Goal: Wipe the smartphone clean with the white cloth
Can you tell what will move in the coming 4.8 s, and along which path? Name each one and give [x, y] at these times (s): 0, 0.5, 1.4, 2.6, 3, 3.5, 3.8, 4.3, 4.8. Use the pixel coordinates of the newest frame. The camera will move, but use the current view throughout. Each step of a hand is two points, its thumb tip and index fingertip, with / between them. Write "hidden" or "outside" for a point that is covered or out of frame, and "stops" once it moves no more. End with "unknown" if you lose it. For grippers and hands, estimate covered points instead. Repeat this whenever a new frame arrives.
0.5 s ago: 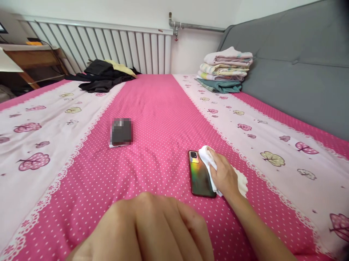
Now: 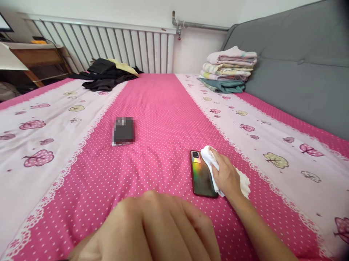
white cloth: [214, 167] [214, 167] [216, 182] [221, 207] [219, 205] [217, 205] [215, 204] [213, 204] [221, 205]
right hand: [215, 163]/[211, 150] [215, 163]/[211, 149] [216, 178]/[200, 167] [212, 203]/[195, 196] [212, 204]/[195, 196] [213, 204]/[195, 195] [213, 204]/[194, 195] [213, 203]/[195, 195] [220, 203]/[201, 196]

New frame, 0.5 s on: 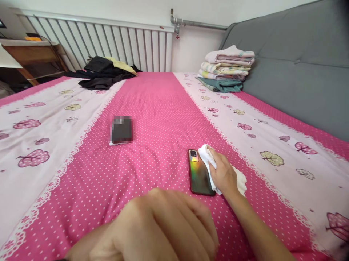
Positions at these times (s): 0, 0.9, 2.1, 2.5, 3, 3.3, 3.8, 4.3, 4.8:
white cloth: [211, 165] [213, 180] [217, 205] [215, 203] [214, 203] [212, 202] [210, 202] [217, 203] [232, 180]
right hand: [213, 162]/[209, 148] [213, 177]/[197, 165] [209, 201]/[193, 194] [209, 202]/[193, 194] [210, 203]/[192, 194] [210, 202]/[192, 193] [210, 202]/[192, 193] [217, 201]/[198, 195] [229, 177]/[210, 162]

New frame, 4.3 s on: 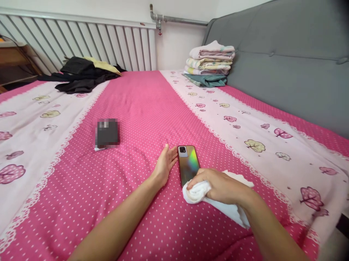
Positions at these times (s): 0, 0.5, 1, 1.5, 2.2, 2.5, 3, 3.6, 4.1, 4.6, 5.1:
white cloth: [206, 195] [218, 171] [195, 162] [200, 154] [205, 162] stops
right hand: [206, 194]/[188, 190] [216, 169]/[198, 157] [193, 157]/[185, 146] [197, 149]/[193, 140] [201, 157]/[195, 147] [202, 157]/[196, 149] [205, 159]/[197, 150] stops

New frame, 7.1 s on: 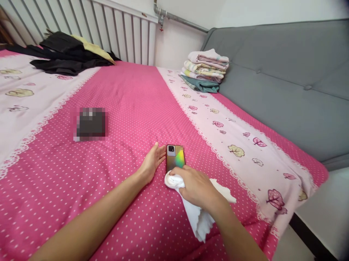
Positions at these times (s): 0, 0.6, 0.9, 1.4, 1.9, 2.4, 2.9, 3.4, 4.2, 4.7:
iridescent smartphone: [176, 162] [176, 162] [176, 162] [176, 162] [177, 164] [177, 165] [166, 145] [171, 152] [173, 152] [170, 164]
white cloth: [190, 200] [183, 163] [182, 168] [189, 188] [193, 181] [193, 181] [188, 160] [186, 156] [197, 159] [184, 171]
left hand: [157, 143]/[167, 146] [158, 143]/[168, 144] [157, 143]/[167, 145] [157, 142]/[167, 145] [167, 147]/[171, 155] [181, 168]/[180, 163] [161, 148]/[166, 143] [166, 150]/[171, 149] [170, 156]/[174, 147] [165, 170]/[168, 158]
right hand: [184, 186]/[171, 177] [179, 159]/[172, 147] [178, 165]/[168, 156] [191, 185]/[174, 183] [194, 165]/[194, 155] [192, 165]/[193, 155] [192, 158]/[189, 142] [192, 158]/[188, 142] [203, 154]/[206, 139] [184, 165]/[178, 147]

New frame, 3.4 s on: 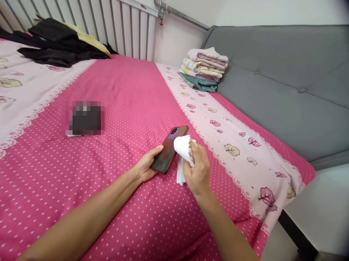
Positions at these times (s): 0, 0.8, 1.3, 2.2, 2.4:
iridescent smartphone: [169, 149] [172, 150] [168, 162] [163, 164] [165, 161]
white cloth: [183, 154] [194, 158] [181, 169] [174, 172] [182, 175]
left hand: [164, 148]/[169, 147] [167, 153]/[171, 145] [162, 168]/[165, 156] [156, 168]/[154, 168] [156, 167]/[151, 161]
right hand: [189, 156]/[186, 141] [200, 153]/[203, 138] [182, 163]/[176, 145] [175, 169]/[169, 150] [186, 164]/[185, 149]

